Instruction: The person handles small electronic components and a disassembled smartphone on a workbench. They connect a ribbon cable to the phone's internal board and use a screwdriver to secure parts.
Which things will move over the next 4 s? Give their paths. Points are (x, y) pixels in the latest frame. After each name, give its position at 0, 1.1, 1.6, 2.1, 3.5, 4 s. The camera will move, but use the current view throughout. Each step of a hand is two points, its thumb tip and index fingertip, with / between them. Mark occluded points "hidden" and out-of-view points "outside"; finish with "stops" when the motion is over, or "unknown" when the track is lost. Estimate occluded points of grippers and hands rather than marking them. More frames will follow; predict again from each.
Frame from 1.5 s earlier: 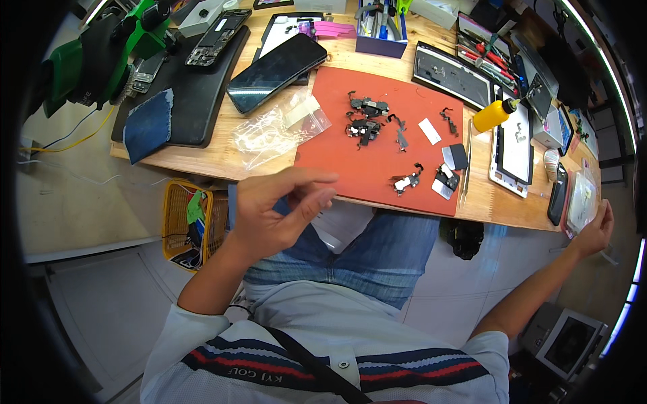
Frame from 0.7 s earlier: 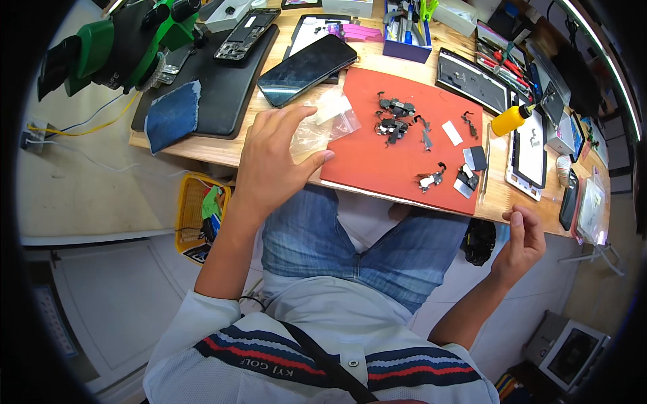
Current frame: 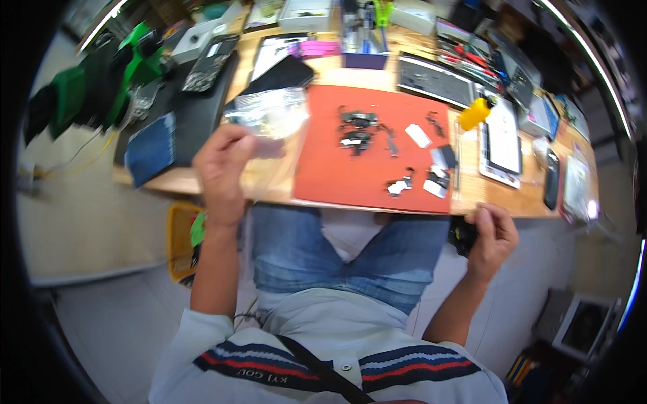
clear zip bag with label: (268, 116) (270, 162) (267, 165) (271, 165) (278, 168) (283, 164)
clear plastic container: (577, 189) (605, 176) (580, 159) (585, 169) stops
pink plastic lid: hidden (563, 182) (563, 182) (563, 180) (590, 163) (590, 163)
left hand: (247, 139)/(256, 137) (241, 143)/(243, 151) (237, 146)/(238, 152) (240, 146)/(242, 153) (248, 149)/(250, 157) (243, 141)/(245, 144)
right hand: (480, 212)/(480, 205) (594, 186)/(611, 202) (584, 174)/(593, 183) (557, 190)/(583, 190) (591, 197)/(590, 194) (560, 228)/(552, 227)

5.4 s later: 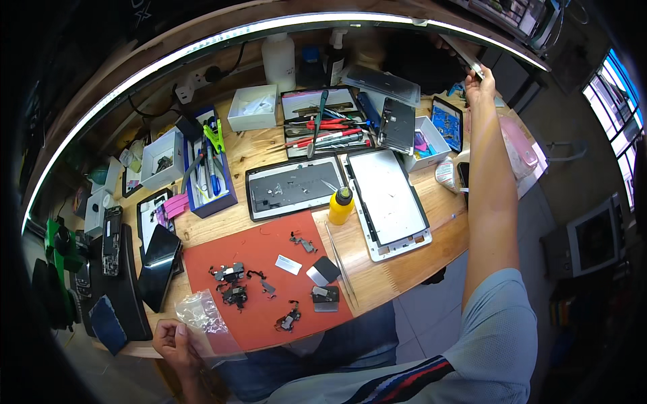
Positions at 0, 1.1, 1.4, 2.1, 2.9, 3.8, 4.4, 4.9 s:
gray-green smartphone with sticker on its back: (463, 57) (496, 177) (498, 199) (512, 222) (476, 325) (497, 180) (491, 185) (491, 185)
flat white packet: hidden (499, 164) (497, 179) (497, 179) (497, 179) hidden hidden hidden
left hand: (177, 323)/(179, 329) (177, 321)/(181, 326) (171, 321)/(164, 311) (171, 329)/(160, 314) (172, 325)/(165, 316) (181, 324)/(176, 315) (183, 321)/(180, 316) (161, 331)/(154, 315)
right hand: (480, 64)/(476, 65) (516, 168)/(501, 171) (514, 197)/(505, 195) (517, 223)/(509, 216) (498, 245)/(480, 244) (505, 132)/(504, 129) (503, 132)/(505, 133) (381, 268)/(382, 262)

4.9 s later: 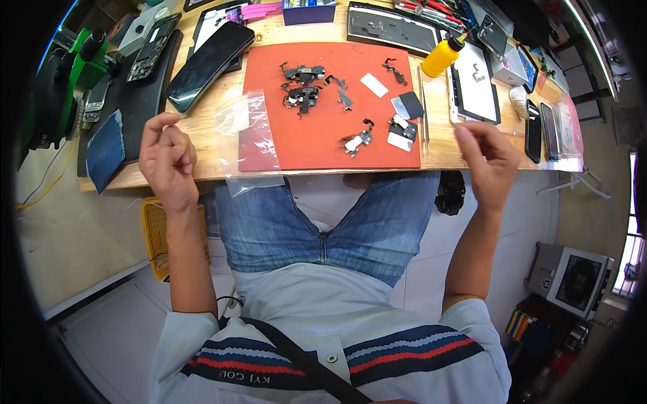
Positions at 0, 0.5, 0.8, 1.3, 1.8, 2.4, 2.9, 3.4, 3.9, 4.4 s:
clear zip bag with label: (249, 141) (249, 141) (252, 145) (236, 145) (225, 169) (185, 144) (261, 76) (284, 93) (291, 83) (285, 77)
bunch of black flex cables: (302, 86) (302, 86) (302, 86) (300, 87) (299, 91) (308, 63) (307, 32) (319, 46) (291, 44) (291, 55)
small black flex cable with white tab: (401, 124) (403, 124) (403, 96) hidden hidden hidden hidden hidden hidden hidden
left hand: (177, 136)/(177, 115) (222, 124)/(209, 121) (249, 123)/(222, 122) (242, 112)/(249, 108) (263, 138)/(243, 127) (207, 135)/(241, 82) (321, 92)/(254, 27) (342, 108)/(280, 47) (356, 90)/(278, 15) (335, 76)/(274, 4)
right hand: (460, 130)/(460, 127) (416, 138)/(422, 126) (415, 107)/(420, 97) (319, 106)/(318, 66) (313, 106)/(310, 73) (322, 75)/(328, 51) (325, 47)/(339, 13) (335, 61)/(347, 33) (305, 72)/(328, 28) (317, 48)/(322, 46)

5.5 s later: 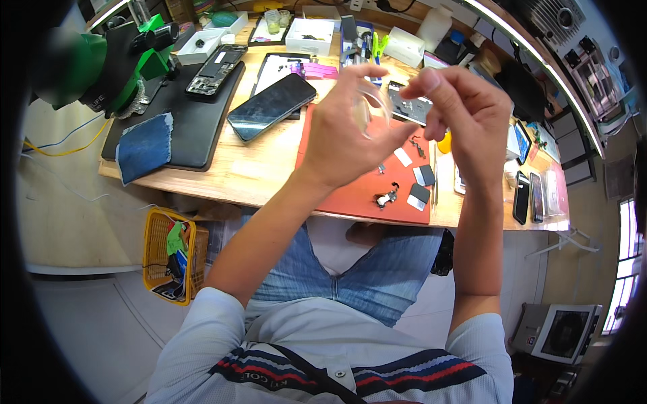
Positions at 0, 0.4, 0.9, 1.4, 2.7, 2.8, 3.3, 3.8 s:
clear zip bag with label: (370, 111) (317, 129) (312, 134) (333, 152) (356, 146) (361, 167) (400, 222) (442, 243)
small black flex cable: (418, 146) (416, 142) (389, 151) hidden hidden hidden hidden hidden
left hand: (409, 126)/(378, 73) (363, 141)/(322, 80) (347, 155)/(307, 97) (358, 175)/(326, 113) (366, 173)/(338, 103) (362, 179)/(347, 132) (396, 219)/(384, 215) (432, 240)/(428, 235)
right hand: (419, 81)/(415, 84) (421, 150)/(425, 137) (390, 160)/(392, 146) (377, 160)/(385, 154) (379, 158)/(385, 146) (401, 177)/(402, 167) (416, 231)/(419, 221) (450, 245)/(451, 245)

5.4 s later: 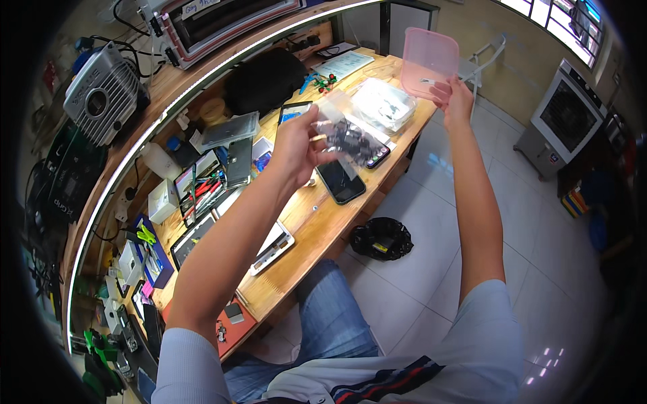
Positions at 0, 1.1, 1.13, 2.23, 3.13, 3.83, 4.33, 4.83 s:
pink plastic lid: (430, 64) (389, 94) (392, 94) (375, 99) stops
black smartphone screen panel: (155, 327) (155, 327) (155, 327) (155, 327) (155, 327) (154, 319) (184, 336) (185, 340)
smartphone body with battery and board: (157, 327) (157, 327) (157, 327) (157, 327) (157, 327) (156, 319) (186, 336) (187, 340)
left hand: (311, 106)/(327, 117) (326, 341)/(341, 330) (310, 342)/(325, 330) (279, 335)/(286, 333) (232, 326)/(221, 320) (167, 317)/(143, 300) (201, 336)/(170, 313) (211, 358)/(171, 332)
right hand: (451, 75)/(440, 79) (406, 83)/(410, 82) (410, 83)/(413, 82) (448, 255)/(442, 246) (328, 290)/(321, 290) (283, 292)/(279, 293) (289, 294)/(286, 295) (241, 325)/(236, 312)

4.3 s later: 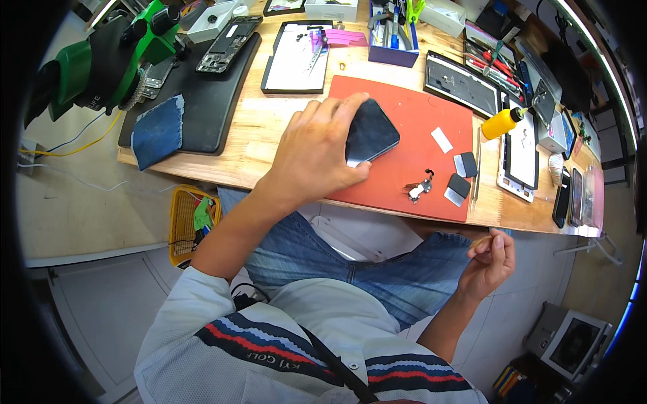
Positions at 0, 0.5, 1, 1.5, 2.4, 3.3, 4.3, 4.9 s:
black smartphone screen panel: (352, 139) (345, 145) (332, 121) (317, 109) (308, 106) (310, 105) (315, 108) (245, 74)
smartphone body with battery and board: (352, 141) (345, 147) (340, 151) (332, 152) (322, 154) stops
left hand: (358, 159)/(362, 95) (333, 191)/(330, 113) (308, 153)/(308, 111) (297, 128)/(292, 115) (295, 124)/(294, 113) (297, 123)/(296, 115) (299, 128)/(296, 118) (244, 112)/(236, 88)
right hand: (502, 237)/(493, 231) (458, 216)/(449, 192) (404, 185)/(406, 146) (381, 149)/(368, 136) (358, 136)/(359, 129) (359, 133)/(356, 123) (358, 142)/(355, 133) (350, 183)/(305, 131)

